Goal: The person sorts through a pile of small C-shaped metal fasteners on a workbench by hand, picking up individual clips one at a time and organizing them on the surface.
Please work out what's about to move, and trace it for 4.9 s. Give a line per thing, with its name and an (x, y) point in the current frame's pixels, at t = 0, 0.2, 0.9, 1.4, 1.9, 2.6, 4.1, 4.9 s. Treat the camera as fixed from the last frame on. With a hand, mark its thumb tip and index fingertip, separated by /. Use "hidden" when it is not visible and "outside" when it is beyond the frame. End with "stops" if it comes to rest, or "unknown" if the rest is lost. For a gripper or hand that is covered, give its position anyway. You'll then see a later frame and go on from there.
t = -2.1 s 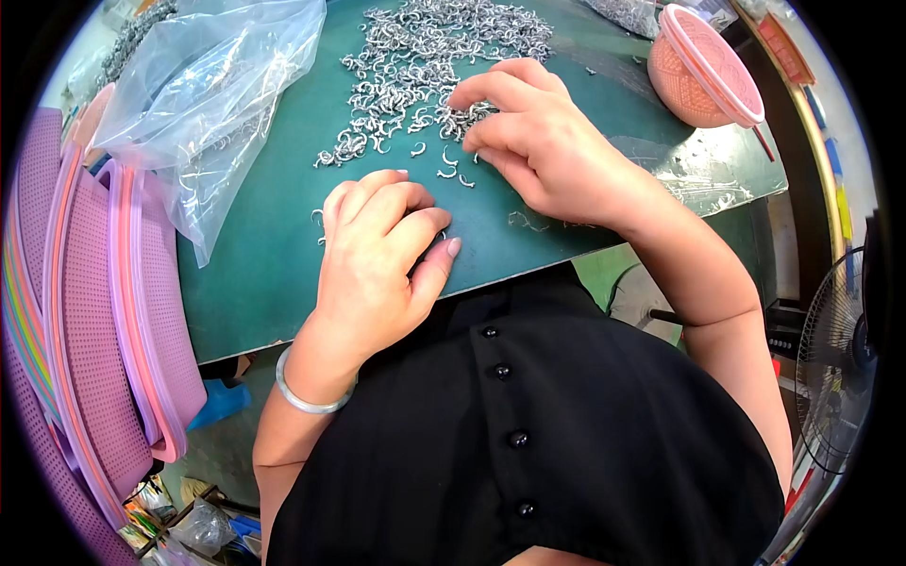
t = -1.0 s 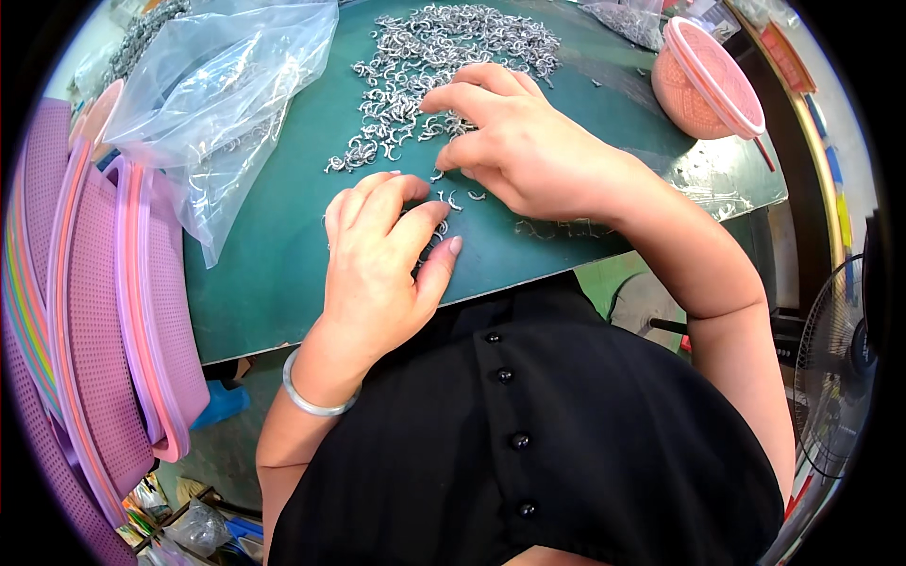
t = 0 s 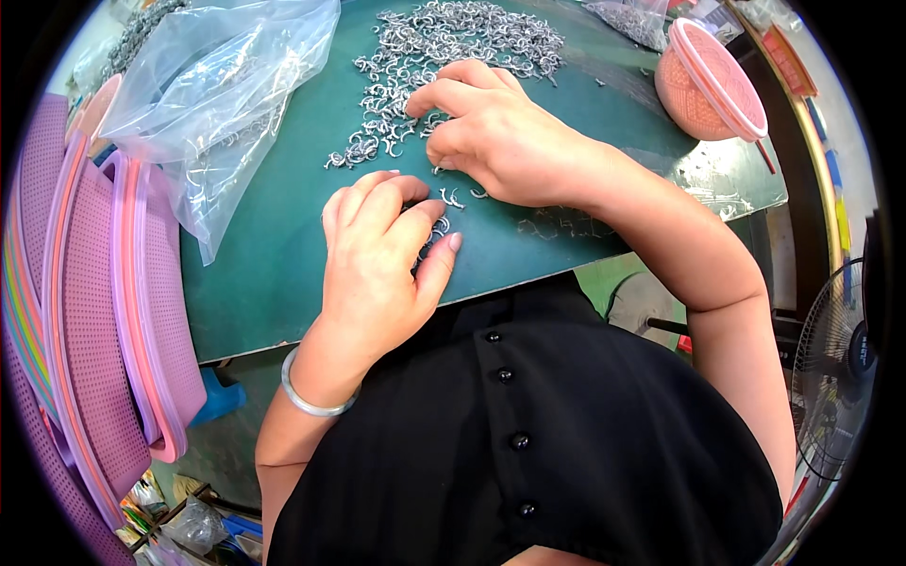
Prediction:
right hand: (446, 159)/(441, 158) (449, 161)/(442, 159) (461, 199)/(457, 183) (456, 184)/(457, 178) (467, 168)/(463, 168) (519, 163)/(512, 154) (475, 176)/(475, 173) (501, 174)/(496, 164)

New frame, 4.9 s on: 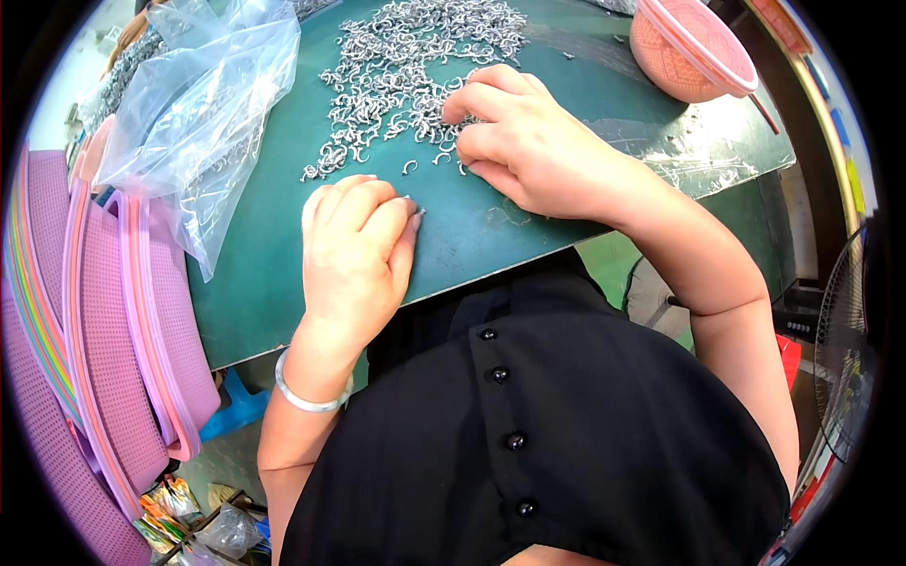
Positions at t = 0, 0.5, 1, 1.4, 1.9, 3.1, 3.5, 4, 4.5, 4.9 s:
silver C-shaped metal clip: (462, 168) (462, 168) (465, 175) (467, 181) (470, 190) (467, 203) (471, 188) (606, 124) outside hidden
left hand: (408, 221)/(410, 205) (416, 230)/(417, 201) (414, 234)/(414, 205) stops
right hand: (473, 165)/(467, 156) (490, 163)/(488, 156) (484, 175)/(477, 164) (481, 173)/(479, 164) (481, 189)/(477, 178) (484, 199)/(482, 191) (486, 183)/(483, 178) (615, 119)/(600, 134) (721, 5)/outside (637, 33)/(638, 21)

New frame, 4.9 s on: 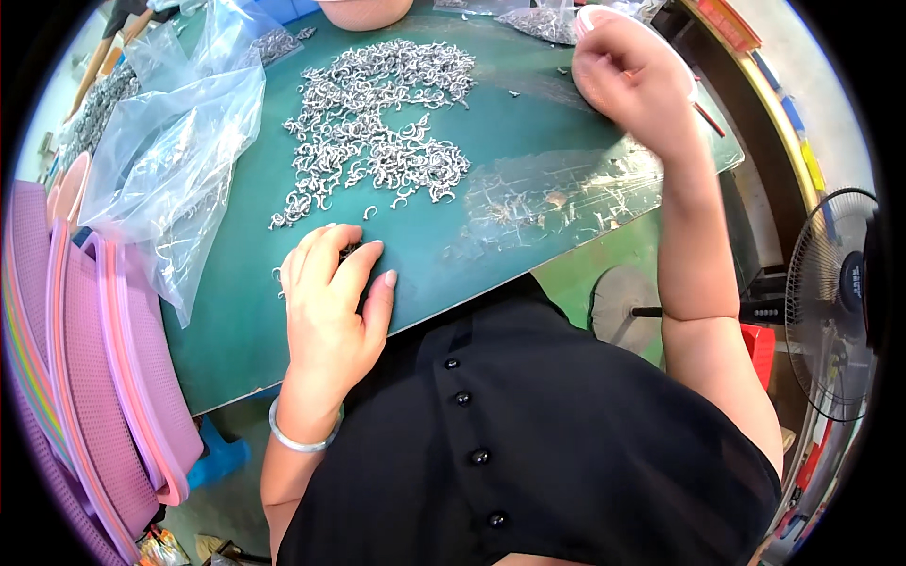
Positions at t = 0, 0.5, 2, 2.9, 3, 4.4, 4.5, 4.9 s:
right hand: (585, 65)/(586, 54) (433, 223)/(440, 212) (434, 230)/(429, 223) (456, 217)/(452, 208) (457, 221)/(454, 212) (445, 223)/(436, 216) (442, 225)/(433, 218) (436, 235)/(430, 228)

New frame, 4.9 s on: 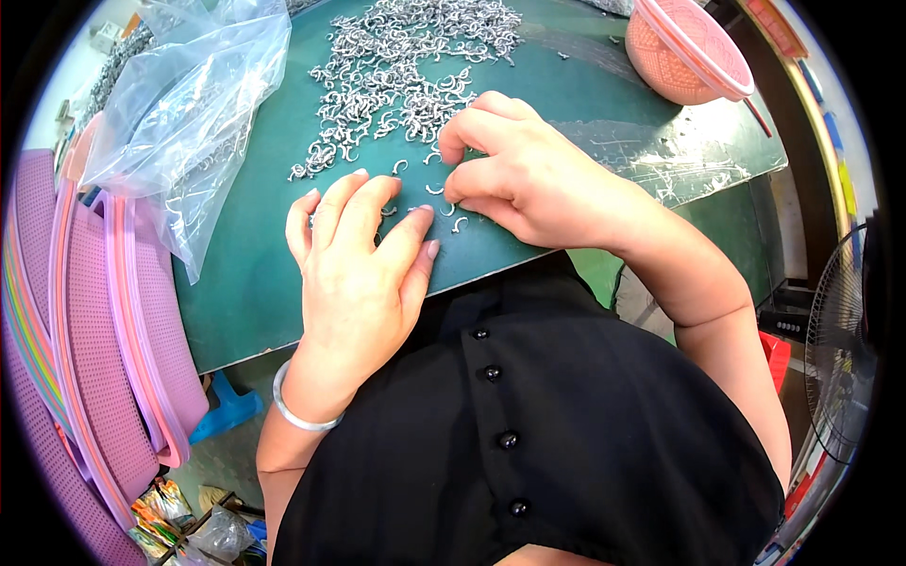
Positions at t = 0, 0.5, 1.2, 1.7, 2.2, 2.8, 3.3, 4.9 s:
right hand: (467, 199)/(461, 191) (453, 204)/(446, 193) (449, 189)/(448, 182) (452, 187)/(452, 180) (449, 200)/(450, 192) (453, 198)/(455, 190) (446, 205)/(439, 177) (456, 190)/(454, 174)

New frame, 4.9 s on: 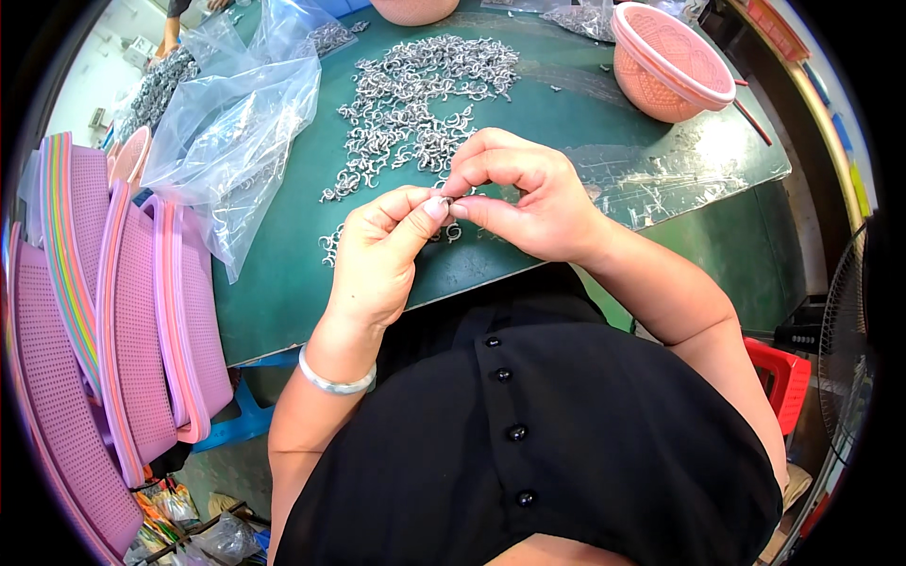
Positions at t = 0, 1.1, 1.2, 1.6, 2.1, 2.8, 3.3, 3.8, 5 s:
silver C-shaped metal clip: hidden (475, 201) (475, 201) (476, 200) (480, 219) (481, 222) (481, 222) (476, 225) (464, 232)
left hand: (435, 204)/(451, 201) (435, 246)/(446, 226) (430, 243)/(441, 225) (423, 245)/(431, 224) (429, 250)/(433, 228) (431, 252)/(432, 229) unknown
right hand: (456, 211)/(452, 196) (604, 74)/(599, 64) (540, 148)/(534, 139) (488, 198)/(488, 194) (497, 208)/(494, 202) (474, 209)/(474, 205) (486, 197)/(489, 193) (488, 224)/(499, 218) (475, 231)/(481, 226)

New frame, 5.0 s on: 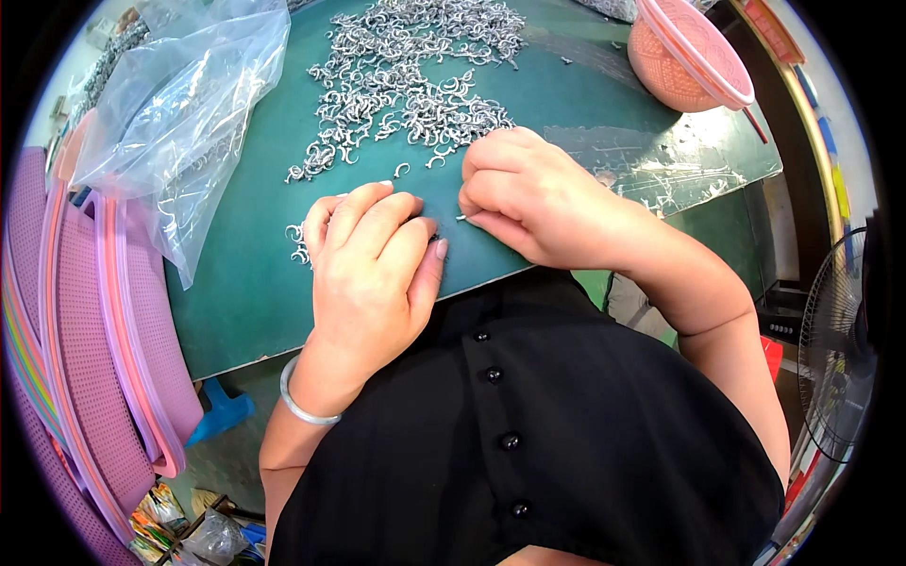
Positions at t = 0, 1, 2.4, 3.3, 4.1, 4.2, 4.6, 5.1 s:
silver C-shaped metal clip: (402, 168) (397, 173) (431, 193) hidden hidden hidden hidden hidden
left hand: (428, 242)/(427, 225) (423, 240)/(425, 227) (427, 241)/(426, 231) (443, 253)/(444, 225) (447, 253)/(443, 211) (448, 254)/(448, 216) (445, 252)/(444, 228) (443, 251)/(440, 228)
right hand: (475, 217)/(482, 211) (441, 166)/(426, 167) (443, 192)/(449, 185) (476, 152)/(465, 151) (477, 164)/(466, 160) (476, 159)/(469, 157) (484, 179)/(487, 176) (473, 180)/(473, 175)

